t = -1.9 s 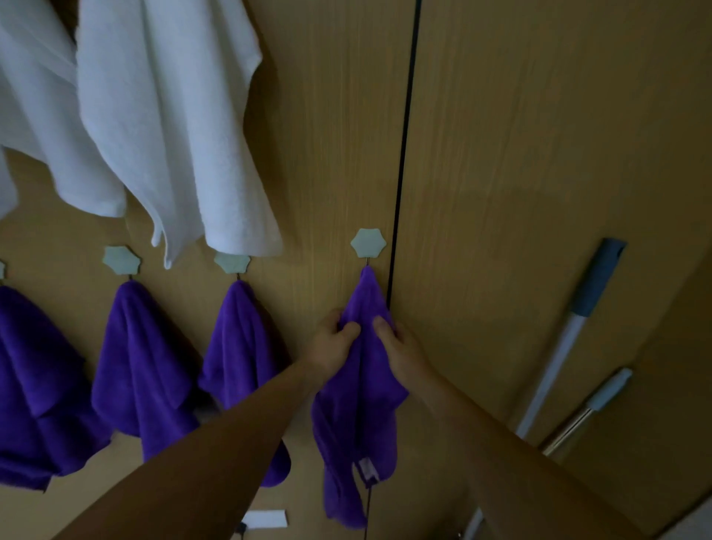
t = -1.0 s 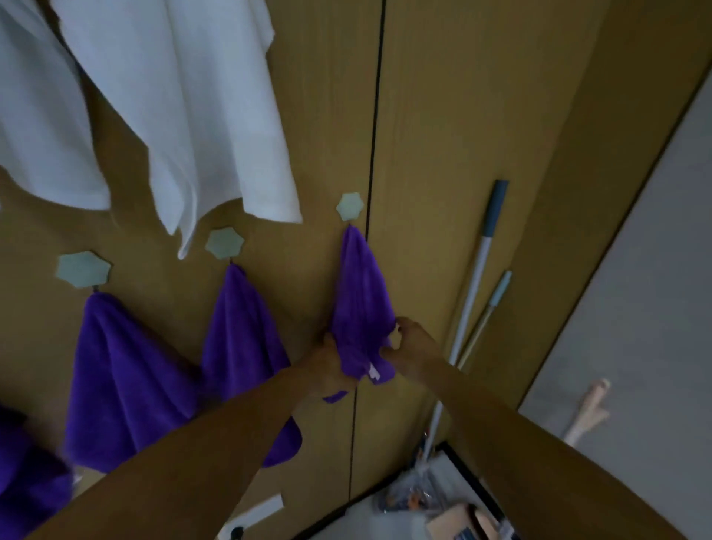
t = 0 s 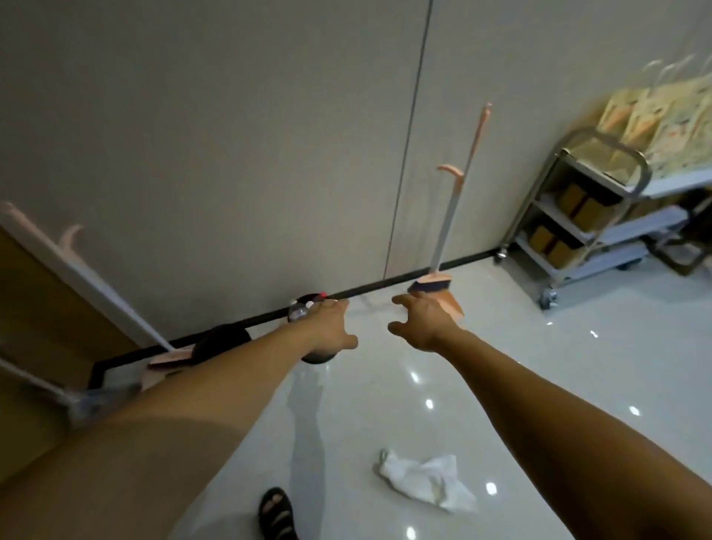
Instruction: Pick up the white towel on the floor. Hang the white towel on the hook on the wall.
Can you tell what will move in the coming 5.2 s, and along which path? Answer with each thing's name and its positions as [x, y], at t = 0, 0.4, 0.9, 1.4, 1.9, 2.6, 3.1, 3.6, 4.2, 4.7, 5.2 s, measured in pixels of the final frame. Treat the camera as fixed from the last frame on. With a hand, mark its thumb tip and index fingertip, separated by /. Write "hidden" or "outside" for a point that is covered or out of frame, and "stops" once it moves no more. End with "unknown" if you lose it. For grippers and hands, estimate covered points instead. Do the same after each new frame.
white towel: [426, 480] [426, 480] [426, 480] [432, 474] [451, 389] [404, 227] [344, 178] [295, 260] [178, 317] [16, 366] outside
left hand: [359, 340]/[347, 303] [442, 379]/[433, 350] [425, 450]/[418, 439] [422, 463]/[418, 451] [443, 375]/[450, 364] [404, 160]/[400, 175] [353, 139]/[323, 124] [223, 92]/[211, 109] outside outside outside
right hand: [388, 324]/[394, 298] [481, 381]/[487, 364] [458, 461]/[462, 456] [449, 476]/[452, 481] [447, 371]/[446, 368] [435, 177]/[427, 189] [336, 91]/[333, 90] [248, 180]/[239, 148] [120, 192]/[154, 204] [23, 114]/[15, 143] [4, 188]/[27, 194]

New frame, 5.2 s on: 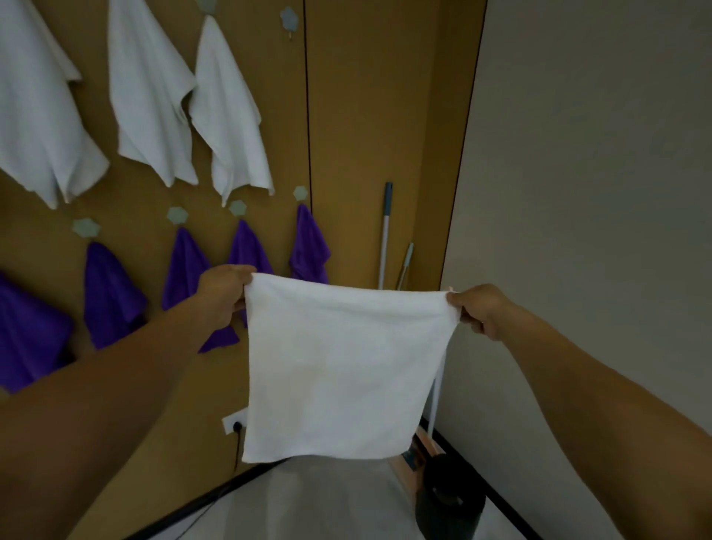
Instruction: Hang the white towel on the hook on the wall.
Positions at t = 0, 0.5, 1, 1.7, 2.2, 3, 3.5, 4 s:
white towel: [339, 367] [360, 341] [347, 352] [359, 336] [372, 319] [350, 276] [310, 217] [320, 137]
left hand: [251, 279]/[256, 271] [245, 279]/[240, 276] [235, 278]/[238, 266] [256, 288]/[252, 286] [287, 258]/[279, 268] [332, 222]/[318, 216] [295, 153]/[294, 162] [295, 49]/[288, 51]
right hand: [446, 297]/[452, 304] [433, 266]/[433, 274] [408, 298]/[414, 294] [414, 247]/[419, 243] [427, 248]/[435, 254] [363, 204]/[364, 212] [324, 161]/[328, 165] [321, 55]/[326, 59]

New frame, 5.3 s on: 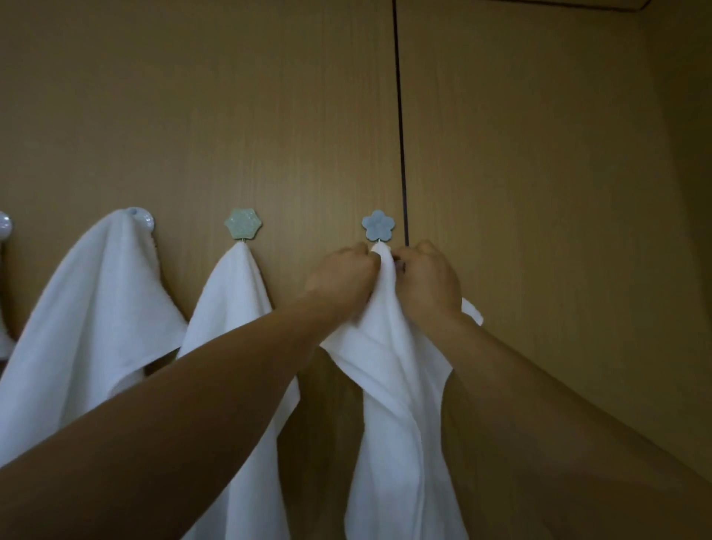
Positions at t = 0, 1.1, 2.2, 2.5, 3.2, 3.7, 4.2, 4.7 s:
white towel: [400, 401] [407, 422] [375, 404] outside stops
left hand: [363, 269]/[363, 267] [388, 333]/[381, 337] outside/[329, 539] outside unknown
right hand: [394, 261]/[390, 264] [380, 325]/[393, 322] outside outside unknown

